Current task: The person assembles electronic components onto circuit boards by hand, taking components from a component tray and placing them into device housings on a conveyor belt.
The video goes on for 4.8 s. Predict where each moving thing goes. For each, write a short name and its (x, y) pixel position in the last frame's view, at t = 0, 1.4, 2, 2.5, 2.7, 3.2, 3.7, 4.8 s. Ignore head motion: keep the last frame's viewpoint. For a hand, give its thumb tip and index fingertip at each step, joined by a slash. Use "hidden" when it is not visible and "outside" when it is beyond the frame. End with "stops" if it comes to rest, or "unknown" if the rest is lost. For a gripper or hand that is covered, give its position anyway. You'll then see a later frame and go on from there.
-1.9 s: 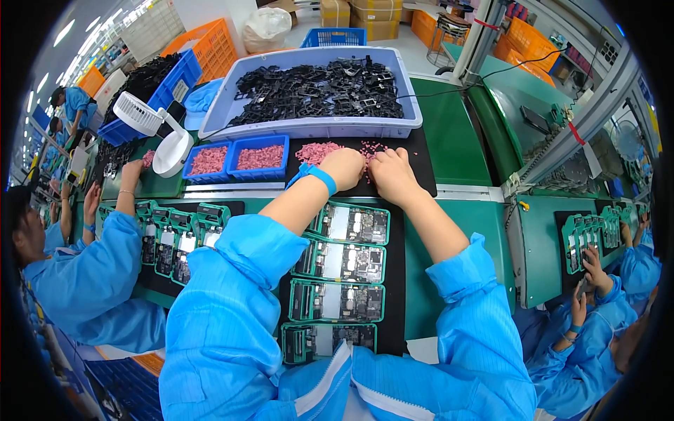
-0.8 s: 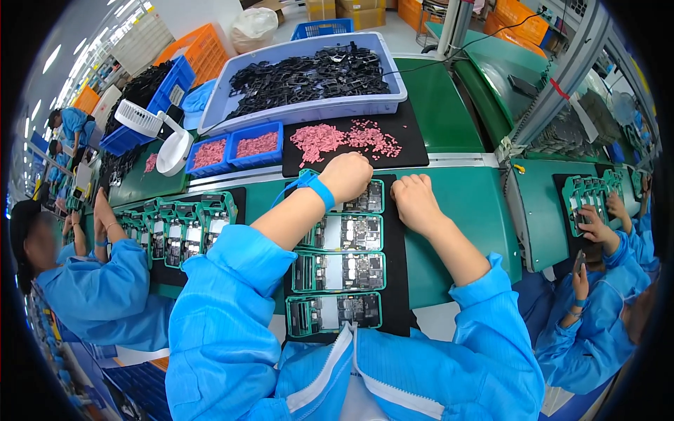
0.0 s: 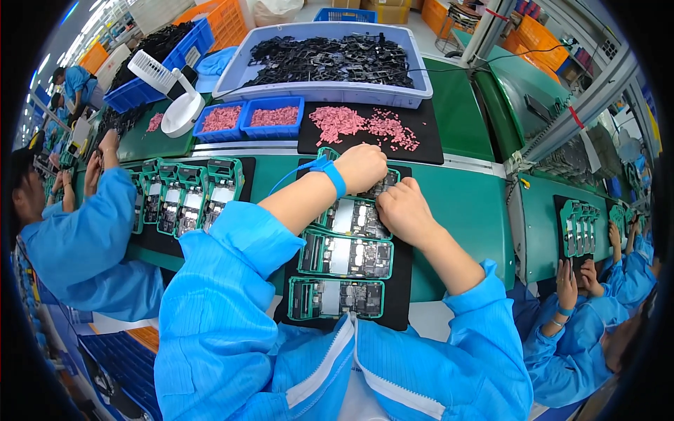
black tray with four green phone housings: (348, 246) (348, 246) (348, 246) (348, 246) (348, 246) (348, 246) (348, 246) (371, 235)
black tray with four green phone housings: (192, 201) (192, 201) (192, 201) (192, 201) (192, 201) (192, 201) (192, 201) (210, 206)
left hand: (373, 178)/(372, 176) (360, 144)/(358, 143) (374, 224)/(369, 223) (367, 241)/(365, 238) (371, 247)/(368, 244) (351, 255)/(357, 245) (173, 242)/(176, 231) (162, 187)/(143, 192)
right hand: (383, 206)/(385, 206) (387, 148)/(388, 147) (406, 224)/(408, 224) (409, 224)/(406, 220) (409, 223)/(409, 222) (370, 285)/(373, 283) (376, 290)/(379, 290) (413, 193)/(422, 191)

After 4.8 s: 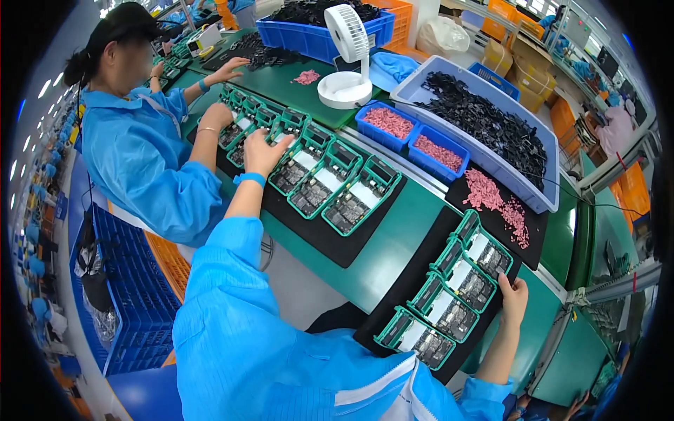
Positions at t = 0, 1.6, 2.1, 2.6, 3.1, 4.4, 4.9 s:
black tray with four green phone housings: (451, 295) (549, 348) (579, 385) stops
black tray with four green phone housings: (318, 184) (347, 199) (361, 223) (384, 250) (380, 243) (379, 233) (379, 233)
left hand: (290, 139)/(263, 131) (283, 199)/(264, 203) (292, 255)/(298, 263) (333, 331)/(336, 349) (280, 294)/(291, 213) (459, 175)/(462, 173) (456, 176)/(456, 173)
right hand: (500, 278)/(504, 280) (561, 357)/(572, 358) (447, 233)/(449, 226) (474, 219)/(471, 208) (448, 192)/(445, 180) (478, 205)/(481, 205) (480, 212)/(481, 213)

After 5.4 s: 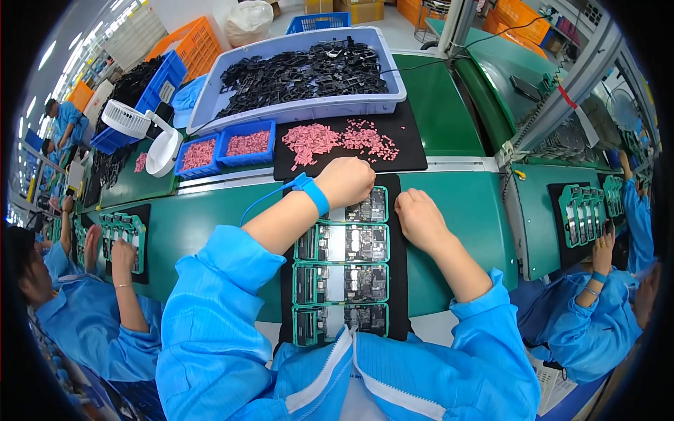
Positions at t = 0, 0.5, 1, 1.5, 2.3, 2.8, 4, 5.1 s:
left hand: (365, 190)/(363, 190) (364, 195)/(362, 194) (363, 191)/(360, 190) (364, 184)/(364, 183) (357, 187)/(351, 182) (352, 182)/(351, 178) (354, 153)/(353, 154) (369, 260)/(364, 261)
right hand: (403, 210)/(402, 207) (394, 213)/(396, 212) (377, 228)/(380, 227) (382, 227)/(382, 224) (373, 189)/(375, 187) (387, 196)/(376, 191) (401, 187)/(405, 186) (408, 230)/(406, 229)

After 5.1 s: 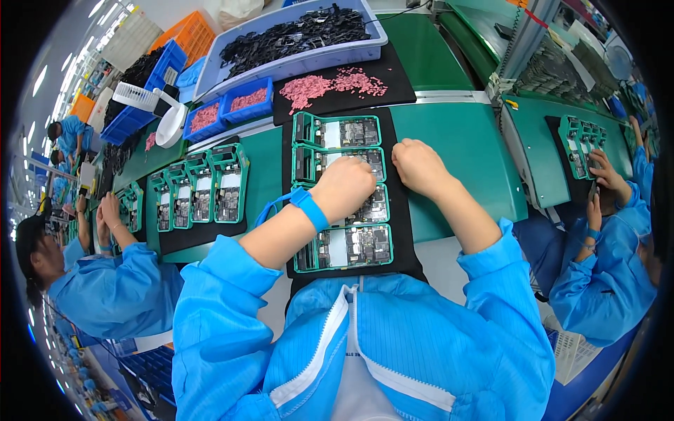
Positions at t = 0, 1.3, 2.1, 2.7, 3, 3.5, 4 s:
left hand: (364, 188)/(359, 189) (264, 89)/(260, 85) (295, 117)/(295, 118) (325, 103)/(322, 102) (361, 138)/(359, 138) (356, 140)/(357, 140) (353, 143)/(359, 141)
right hand: (402, 161)/(400, 160) (390, 243)/(379, 232) (321, 108)/(322, 105) (391, 128)/(394, 127) (397, 152)/(398, 149) stops

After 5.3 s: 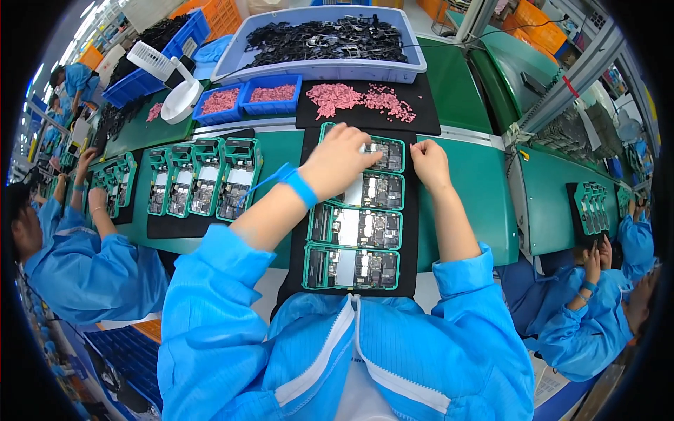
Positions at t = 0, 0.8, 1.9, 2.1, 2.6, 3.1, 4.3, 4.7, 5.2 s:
black tray with four green phone housings: (356, 209) (427, 216) (502, 207) (564, 234) stops
black tray with four green phone housings: (201, 183) (207, 188) (244, 205) (258, 205) (247, 203) (224, 197) (230, 196) (223, 191) (223, 191)
left hand: (360, 162)/(375, 153) (153, 177)/(147, 180) (206, 280)/(217, 272) (222, 293)/(234, 292) (198, 275)/(208, 270) (167, 195)/(201, 163) (90, 224)/(94, 168) (230, 96)/(236, 90) (303, 103)/(300, 100)
right hand: (414, 145)/(416, 151) (501, 200)/(502, 200) (560, 265)/(555, 269) (497, 226)/(500, 229) (266, 116)/(270, 117) (263, 128)/(265, 129) (280, 157)/(278, 151) (289, 164)/(272, 157) (307, 110)/(308, 106)

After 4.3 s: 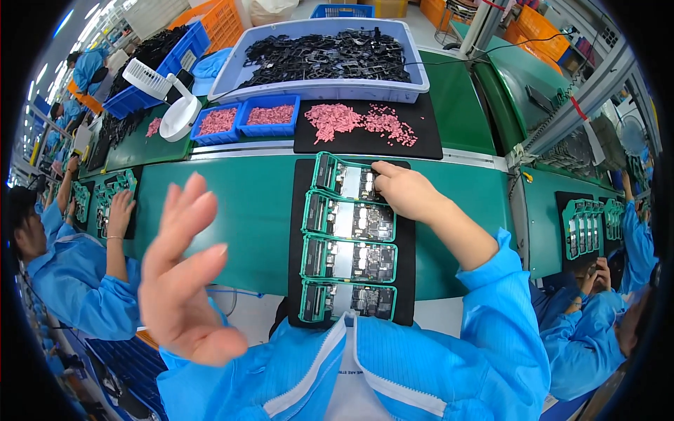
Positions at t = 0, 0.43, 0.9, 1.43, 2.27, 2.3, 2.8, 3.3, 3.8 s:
left hand: (250, 352)/(220, 236) (381, 131)/(382, 124) (384, 137)/(378, 134) (374, 137)/(374, 136) (375, 167)/(376, 165) (376, 167)/(377, 165) (377, 167)/(378, 163) (373, 172)/(374, 170) (374, 171)/(381, 168)
right hand: (388, 195)/(382, 189) (398, 201)/(382, 195) (401, 146)/(403, 143) (395, 141)/(394, 139) (408, 192)/(409, 192) (407, 192)/(409, 192) (409, 191)/(409, 191) (410, 193)/(411, 192) (385, 204)/(389, 204)

